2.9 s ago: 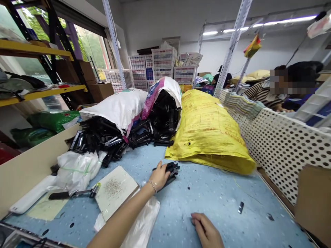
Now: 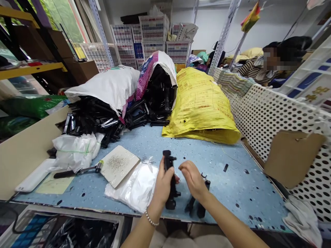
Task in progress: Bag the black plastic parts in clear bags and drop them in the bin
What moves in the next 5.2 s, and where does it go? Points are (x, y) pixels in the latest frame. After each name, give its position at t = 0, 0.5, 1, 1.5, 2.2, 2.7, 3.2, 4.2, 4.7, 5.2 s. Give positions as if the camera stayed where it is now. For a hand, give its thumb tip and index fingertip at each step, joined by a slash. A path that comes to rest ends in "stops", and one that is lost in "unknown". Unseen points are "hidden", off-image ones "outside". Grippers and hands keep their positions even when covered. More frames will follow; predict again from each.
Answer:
black plastic part: (169, 179) (180, 185) (185, 197) (192, 213) stops
black plastic part: hidden hidden hidden (181, 160) (165, 173) (178, 190) (177, 193) (174, 208) stops
black plastic part: hidden hidden hidden hidden hidden hidden (185, 176) (165, 173) (161, 175) (164, 179)
left hand: (174, 168)/(169, 159) (176, 177)/(176, 167) unknown
right hand: (183, 174)/(179, 174) (195, 143)/(194, 145) (193, 126)/(194, 126) (188, 180)/(189, 163) (174, 194)/(173, 190) (196, 136)/(197, 128) (194, 175)/(183, 188) (175, 197)/(173, 191) (172, 189)/(172, 195) (171, 202)/(173, 199)

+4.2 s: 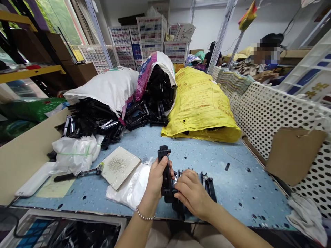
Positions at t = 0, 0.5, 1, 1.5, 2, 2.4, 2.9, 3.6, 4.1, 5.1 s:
black plastic part: (209, 187) (209, 187) (209, 187) (209, 187) (209, 187) (209, 187) (209, 187) (209, 199) (218, 194) (218, 194)
black plastic part: (166, 174) (163, 176) (166, 180) (160, 172) (162, 168) (166, 179) (162, 178) (163, 188) (171, 192) hidden
left hand: (168, 157)/(169, 157) (164, 160)/(165, 163) unknown
right hand: (177, 198)/(175, 192) (174, 190)/(174, 196) (174, 203)/(175, 200) (172, 193)/(173, 189) (172, 186)/(174, 197) (175, 205)/(175, 200) (174, 205)/(173, 199) (203, 181)/(205, 175) (186, 135)/(188, 130) (179, 166)/(178, 169)

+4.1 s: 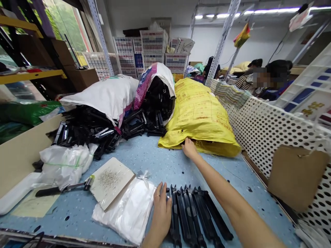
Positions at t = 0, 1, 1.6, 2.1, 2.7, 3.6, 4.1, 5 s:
black plastic part: hidden (168, 209) (154, 208) (162, 212) (167, 199) (150, 183) (154, 181) (143, 222)
clear plastic bag: hidden hidden hidden hidden hidden (132, 213) (134, 211) (137, 204)
left hand: (170, 199)/(167, 186) (173, 202)/(165, 181) (156, 192)/(154, 180) (161, 200)/(158, 189) unknown
right hand: (184, 148)/(186, 142) (176, 187)/(174, 191) (165, 224)/(167, 224) (182, 150)/(184, 146) (170, 231)/(168, 208) (155, 192)/(150, 197) (155, 191)/(153, 192) (155, 219)/(138, 235)

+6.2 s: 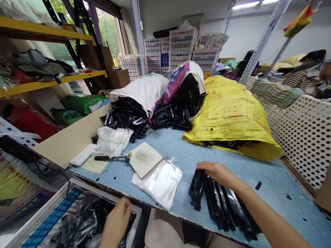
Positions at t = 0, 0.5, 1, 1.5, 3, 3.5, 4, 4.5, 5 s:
black plastic part: (215, 203) (215, 203) (215, 203) (215, 203) (193, 191) (199, 172) (184, 160) (179, 163) (173, 195)
black plastic part: (197, 187) (194, 167) (187, 161) (179, 165) hidden hidden hidden hidden hidden
left hand: (139, 198)/(141, 201) (166, 181)/(164, 185) (167, 185)/(163, 181) (160, 182)/(165, 183) (151, 212)/(148, 224) (169, 181)/(166, 185) (169, 182)/(165, 180) (160, 182)/(166, 183) (157, 180)/(164, 167)
right hand: (204, 173)/(195, 171) (194, 179)/(189, 176) (184, 174)/(181, 171) (177, 174)/(175, 173) (203, 180)/(196, 179) (201, 185)/(196, 181) (184, 174)/(183, 171) (178, 175)/(177, 171) (184, 213)/(174, 213)

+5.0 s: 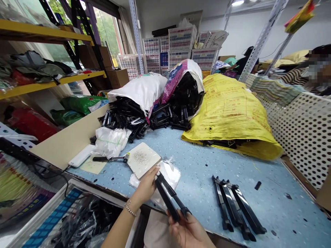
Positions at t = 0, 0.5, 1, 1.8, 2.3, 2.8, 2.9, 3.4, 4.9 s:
black plastic part: (247, 210) (247, 210) (247, 210) (247, 210) (247, 210) (247, 210) (247, 210) (247, 210) (228, 196)
black plastic part: (226, 203) (226, 203) (209, 202) (187, 172) (186, 169) (179, 163) (180, 162) (179, 166) hidden
left hand: (154, 181)/(162, 167) (168, 229)/(178, 214) unknown
right hand: (181, 214)/(171, 215) (173, 212)/(168, 206) (217, 207)/(214, 198) (189, 181)/(188, 183) (188, 178)/(186, 180) (181, 170)/(181, 171) (182, 170)/(182, 170) (180, 173)/(179, 175) (231, 208)/(227, 205)

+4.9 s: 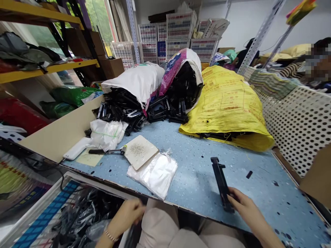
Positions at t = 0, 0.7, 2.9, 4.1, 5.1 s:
black plastic part: (222, 184) (182, 157) hidden hidden hidden
black plastic part: hidden hidden (198, 157) (191, 170) (201, 174)
left hand: (149, 207)/(145, 220) (163, 169)/(160, 173) unknown
right hand: (224, 194)/(221, 192) (181, 165)/(179, 167) (202, 165)/(200, 169) (203, 190)/(197, 187) (202, 182)/(197, 197)

